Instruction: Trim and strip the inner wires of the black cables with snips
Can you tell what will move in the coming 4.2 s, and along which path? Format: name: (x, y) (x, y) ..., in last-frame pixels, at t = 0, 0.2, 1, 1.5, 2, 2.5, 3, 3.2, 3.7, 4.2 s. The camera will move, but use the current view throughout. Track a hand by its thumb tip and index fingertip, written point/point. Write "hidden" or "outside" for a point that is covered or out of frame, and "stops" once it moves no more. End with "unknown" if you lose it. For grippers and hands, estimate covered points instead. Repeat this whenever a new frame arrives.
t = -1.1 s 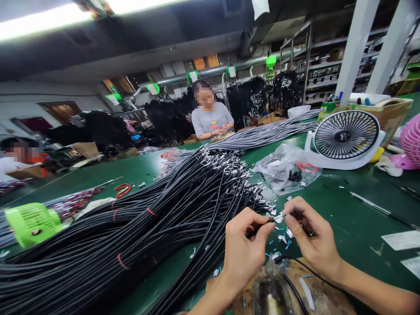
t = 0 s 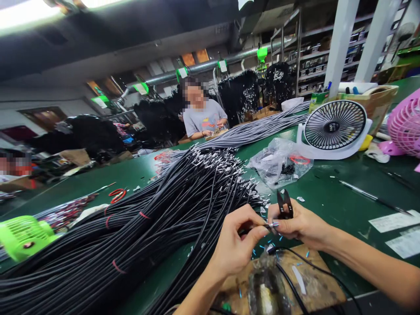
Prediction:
black thread snips: (285, 207) (286, 205) (287, 217) (288, 218) (285, 206) (288, 223) (280, 211) (287, 211) (288, 212) (287, 200)
black cable with stripped end: (264, 227) (258, 212) (255, 210) (257, 211) (260, 213) (272, 244) (260, 211) (263, 214) (262, 215) (262, 220)
left hand: (270, 227)/(266, 236) (262, 214)/(264, 222) (257, 210)/(259, 218) (257, 213)/(259, 217) (260, 212)/(262, 228) (275, 237)/(259, 262) (260, 211)/(263, 221) (262, 216)/(265, 231) (265, 218)/(265, 230) (262, 221)/(262, 229)
right hand: (270, 223)/(275, 229) (267, 208)/(269, 215) (264, 214)/(252, 215) (267, 215)/(258, 214) (266, 212)/(266, 211) (270, 238)/(276, 240) (277, 210)/(264, 205) (269, 212)/(266, 215) stops

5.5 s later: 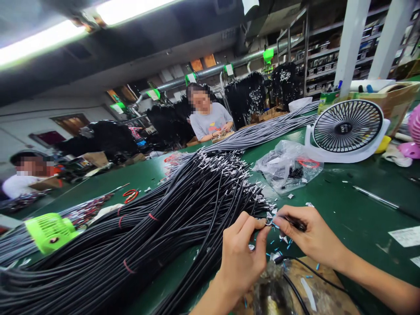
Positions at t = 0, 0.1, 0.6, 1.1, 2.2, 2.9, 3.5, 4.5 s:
black thread snips: (295, 223) (296, 224) (296, 223) (295, 223) (295, 224) (292, 212) (295, 227) (298, 225)
black cable with stripped end: (266, 223) (266, 223) (266, 225) (265, 225) (266, 227) (257, 222) (259, 225) (262, 223)
left hand: (262, 227)/(267, 233) (262, 227)/(268, 234) (266, 230)/(268, 230) (265, 230)/(270, 233) (265, 231)/(270, 236) (254, 227)/(257, 232) (255, 230)/(262, 232) (264, 223)/(265, 246)
right hand: (273, 222)/(279, 234) (272, 222)/(278, 234) (273, 222)/(276, 231) (273, 222)/(278, 235) (275, 225)/(280, 236) (280, 212)/(273, 197) (272, 222)/(262, 221) (277, 222)/(268, 220)

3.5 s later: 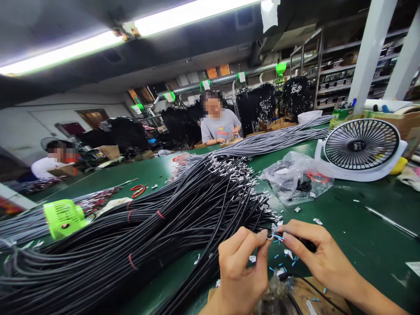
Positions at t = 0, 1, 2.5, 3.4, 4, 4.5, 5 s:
black thread snips: (305, 243) (309, 242) (339, 196) (306, 232) (310, 231) (313, 238) (309, 234)
black cable with stripped end: (268, 236) (271, 234) (273, 234) (274, 232) (276, 235) (279, 237) (277, 239)
left hand: (263, 241)/(271, 244) (274, 235)/(273, 260) (273, 236)/(274, 254) (275, 232)/(273, 254) (276, 235)/(273, 257) (278, 241)/(276, 260) (275, 242)/(284, 232)
right hand: (281, 235)/(270, 233) (286, 236)/(277, 232) (308, 197)/(306, 209) (287, 227)/(282, 230) (287, 228)/(283, 233) (289, 234)/(284, 237) (281, 236)/(281, 242)

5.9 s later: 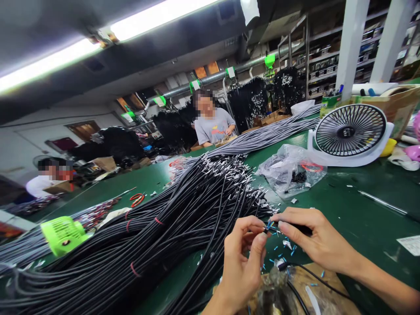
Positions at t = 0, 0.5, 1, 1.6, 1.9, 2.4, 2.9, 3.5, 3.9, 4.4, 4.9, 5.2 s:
black thread snips: (301, 228) (301, 230) (302, 232) (303, 220) (292, 216) (294, 215) (304, 220) (301, 222) (348, 175) (306, 220) (297, 269) (301, 220)
black cable with stripped end: (266, 229) (266, 230) (264, 227) (273, 236) (269, 230) (270, 230) (266, 223) (271, 231) (264, 228) stops
left hand: (262, 233)/(262, 230) (263, 235)/(262, 223) (263, 231)/(268, 241) (271, 237)/(274, 246) (267, 231)/(271, 238) (274, 230)/(274, 256) (267, 225)/(267, 246) (270, 231)/(271, 247) (265, 228)/(265, 248) (267, 230)/(267, 246) stops
right hand: (278, 225)/(267, 224) (278, 226)/(268, 227) (279, 224)/(268, 221) (277, 226)/(284, 230) (274, 225)/(278, 226) (277, 218)/(282, 223) (285, 214)/(279, 213) (275, 226)/(282, 231) (314, 180)/(312, 181) (280, 219)/(277, 224) (283, 243)/(274, 235) (278, 225)/(275, 223)

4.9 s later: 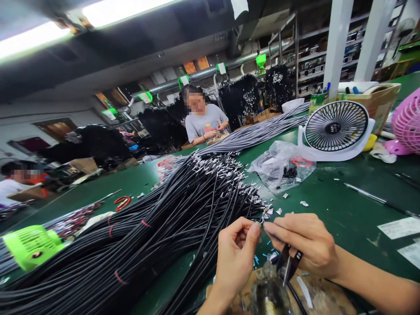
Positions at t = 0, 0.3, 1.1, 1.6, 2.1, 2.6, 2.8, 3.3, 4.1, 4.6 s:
black thread snips: (289, 261) (293, 213) (291, 217) (303, 203) (287, 208) (283, 217) (284, 219) (281, 217) (287, 226) (287, 225)
black cable with stripped end: hidden hidden hidden hidden (256, 215) (258, 220) (260, 224) (255, 225) (256, 225) (256, 228)
left hand: (260, 223)/(259, 239) (261, 225)/(258, 238) (266, 229)/(260, 244) (261, 229)/(262, 241) (257, 223)/(260, 218) (260, 223)/(265, 221) (263, 223)/(271, 233) (256, 221)/(260, 242) (259, 224)/(263, 242) (256, 224)/(258, 248)
right hand: (275, 237)/(267, 229) (270, 219)/(268, 218) (270, 222)/(273, 232) (282, 199)/(289, 215) (276, 209)/(272, 213) (270, 219)/(265, 219) (266, 221)/(263, 224) (267, 222)/(260, 214) (267, 225)/(258, 221) (267, 226)/(258, 219)

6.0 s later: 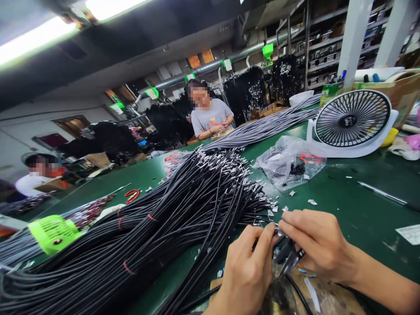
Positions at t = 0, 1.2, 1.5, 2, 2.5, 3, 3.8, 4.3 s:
black thread snips: (289, 254) (299, 223) (294, 216) (295, 222) (291, 231) (296, 236) (298, 235) (300, 230)
black cable with stripped end: (275, 230) (273, 223) (270, 228) (268, 230) (256, 231) (257, 238) (257, 239) (260, 228)
left hand: (273, 244)/(278, 225) (278, 231)/(274, 218) (272, 233)/(277, 223) (270, 236)/(272, 225) (258, 241)/(269, 248) (261, 247)/(280, 252) (262, 247)/(282, 251) (263, 233)/(267, 239)
right hand: (292, 237)/(275, 234) (283, 221)/(279, 225) (276, 221)/(272, 227) (273, 223)/(272, 231) (274, 233)/(261, 222) (274, 235)/(260, 233) (274, 234)/(261, 234) (277, 228)/(266, 224)

